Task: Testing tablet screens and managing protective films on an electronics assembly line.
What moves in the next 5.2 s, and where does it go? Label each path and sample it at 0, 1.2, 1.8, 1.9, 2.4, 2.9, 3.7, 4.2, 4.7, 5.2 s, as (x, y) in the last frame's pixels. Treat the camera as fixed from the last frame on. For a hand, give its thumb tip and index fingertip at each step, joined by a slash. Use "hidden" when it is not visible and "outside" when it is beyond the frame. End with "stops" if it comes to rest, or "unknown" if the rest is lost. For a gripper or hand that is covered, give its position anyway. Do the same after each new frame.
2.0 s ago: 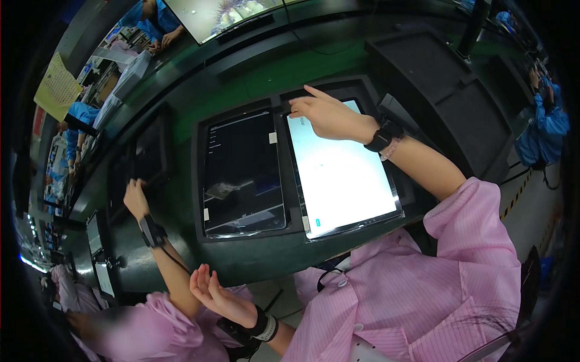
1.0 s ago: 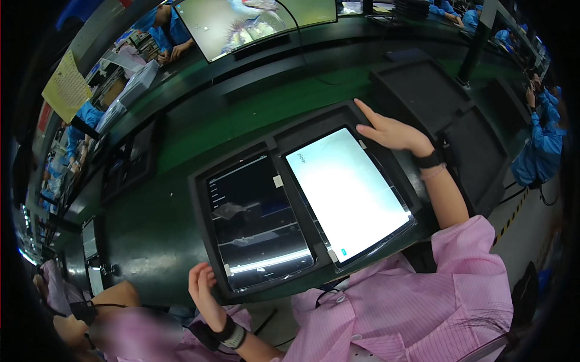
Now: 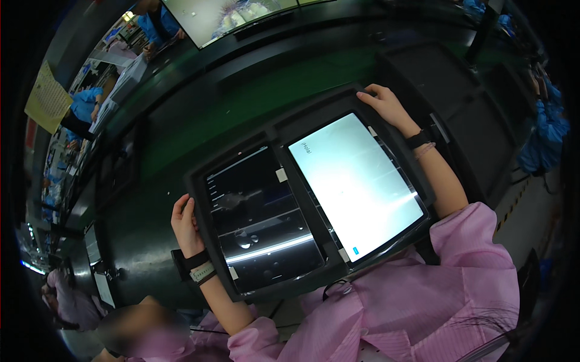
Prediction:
tablet with white welcome screen: hidden (373, 44) (373, 44) (373, 44) (373, 44) (373, 44) (373, 44) (339, 52) (332, 50) (353, 23)
right hand: (359, 94)/(364, 94) (359, 134)/(348, 120) (377, 125)/(377, 128) (373, 135)/(372, 135) (334, 260)/(306, 251) (320, 143)/(313, 140) (353, 76)/(345, 82) (343, 52)/(337, 56) (324, 55)/(323, 57) (391, 25)/(385, 24)

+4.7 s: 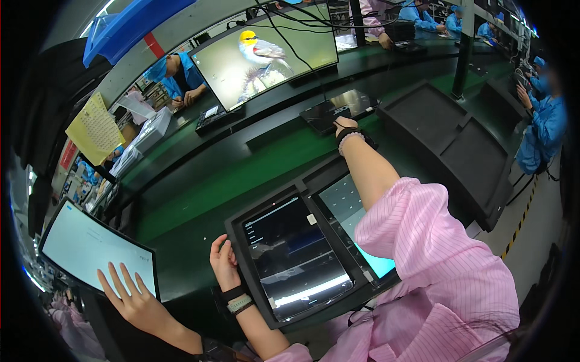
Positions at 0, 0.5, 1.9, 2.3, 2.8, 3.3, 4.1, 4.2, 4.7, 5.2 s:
tablet with white welcome screen: (340, 110) (355, 87) (423, 120) stops
left hand: (228, 241)/(226, 235) (220, 241)/(223, 235) (232, 246)/(235, 242) (230, 247)/(234, 243) stops
right hand: (333, 115)/(332, 117) (385, 83)/(380, 82) (415, 253)/(407, 251) (412, 253)/(403, 252) (408, 258)/(398, 259) (412, 216)/(405, 208) (416, 204)/(393, 204) (415, 205)/(396, 207) (412, 255)/(400, 259) (421, 247)/(407, 248)

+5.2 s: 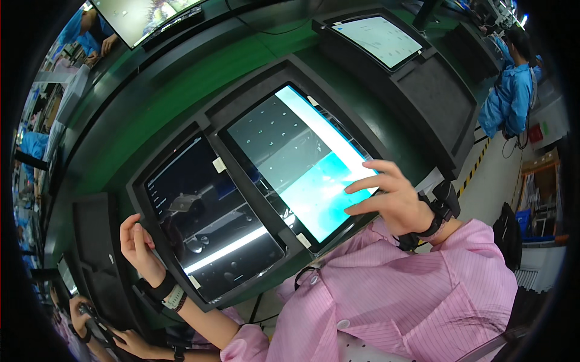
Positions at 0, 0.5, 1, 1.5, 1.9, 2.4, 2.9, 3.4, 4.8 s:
right hand: (376, 203)/(356, 205) (350, 133)/(336, 130) (341, 132)/(326, 117) (343, 134)/(328, 127) (344, 129)/(329, 124) (295, 98)/(292, 100) (302, 83)/(293, 80) (381, 153)/(368, 156) (362, 212)/(347, 216)

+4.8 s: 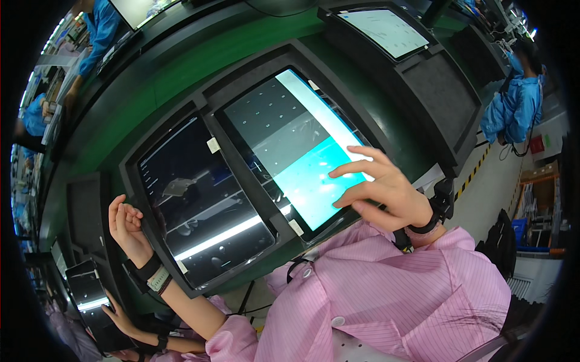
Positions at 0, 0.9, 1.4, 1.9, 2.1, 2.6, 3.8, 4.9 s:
black foam two-slot tray: (243, 167) (243, 167) (241, 161) (237, 156) (235, 157) (221, 130) (163, 61) (94, 82)
tablet with dark menu screen: (199, 202) (199, 202) (198, 202) (197, 193) (195, 194) (178, 163) (132, 83) (64, 113)
tablet with colourful test screen: (298, 148) (298, 148) (297, 151) (296, 139) (293, 139) (274, 108) (201, 39) (129, 54)
left hand: (118, 204)/(121, 193) (119, 224)/(118, 211) (238, 294)/(173, 280) (227, 277)/(170, 270) (224, 275)/(168, 270) (198, 232)/(149, 223) (140, 121)/(108, 137) unknown
right hand: (360, 201)/(344, 204) (383, 189)/(380, 125) (360, 208)/(372, 125) (352, 196)/(378, 127) (353, 200)/(371, 129) (330, 154)/(345, 89) (239, 59)/(255, 18) (250, 96)/(244, 59)

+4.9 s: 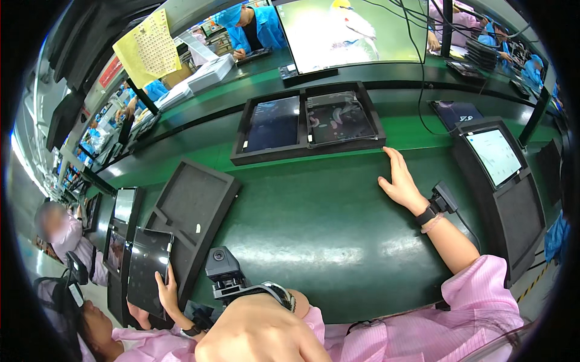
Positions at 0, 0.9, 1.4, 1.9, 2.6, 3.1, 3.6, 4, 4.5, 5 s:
tablet with white welcome screen: (494, 156) (494, 156) (494, 156) (499, 156) (416, 235) (312, 298) (325, 254) stops
black foam two-slot tray: (506, 188) (506, 188) (504, 178) (508, 182) (452, 220) (355, 271) (374, 241) stops
tablet with white welcome screen: (456, 114) (456, 114) (456, 114) (456, 114) (456, 114) (456, 114) (456, 114) (398, 114) (391, 104) (414, 90)
left hand: outside outside/(204, 361) (188, 346)/(196, 347) (419, 225)/(424, 212) (325, 288)/(338, 274) (265, 351)/(267, 332) (261, 294)/(261, 283) (265, 303)/(266, 290) (271, 301)/(271, 288) (271, 296)/(264, 284)
right hand: (382, 179)/(387, 147) (396, 172)/(402, 152) (477, 199)/(492, 194) (497, 221)/(507, 214) (475, 299)/(487, 295) (471, 210)/(468, 181) (477, 164)/(479, 143) (427, 115)/(437, 119) (424, 114)/(422, 102) (459, 78)/(457, 79)

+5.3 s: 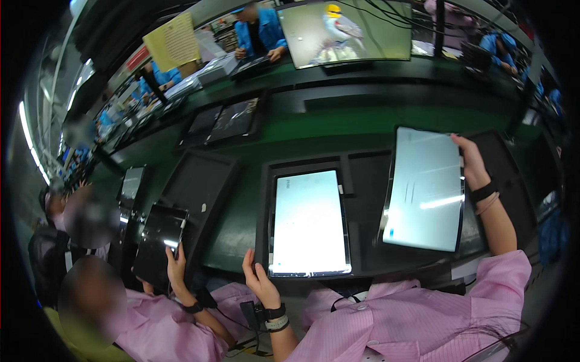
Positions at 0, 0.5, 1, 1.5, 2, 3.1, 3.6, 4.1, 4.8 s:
tablet with white welcome screen: (309, 224) (309, 224) (314, 223) (321, 218) (326, 213) (312, 248) (313, 266) (323, 263) (419, 263)
black foam two-slot tray: (355, 217) (355, 217) (358, 212) (346, 223) (290, 226) stops
tablet with white welcome screen: (425, 190) (405, 220) (394, 209) (366, 224) (352, 236) stops
clear protective film: hidden hidden hidden hidden hidden (297, 255) (273, 293) (281, 292) (370, 262)
left hand: (258, 263)/(251, 250) (264, 271)/(251, 254) (301, 281)/(259, 257) (308, 274)/(275, 251) (277, 224)/(285, 232) (232, 290)/(237, 279) (201, 312)/(210, 306) (202, 309)/(215, 309) (314, 267)/(322, 275)
right hand: (452, 133)/(449, 137) (420, 165)/(419, 167) (397, 154)/(393, 155) (354, 214)/(354, 200) (343, 216)/(347, 198) (342, 244)/(341, 245) (340, 264)/(344, 264) (346, 254)/(345, 254) (348, 227)/(345, 240)

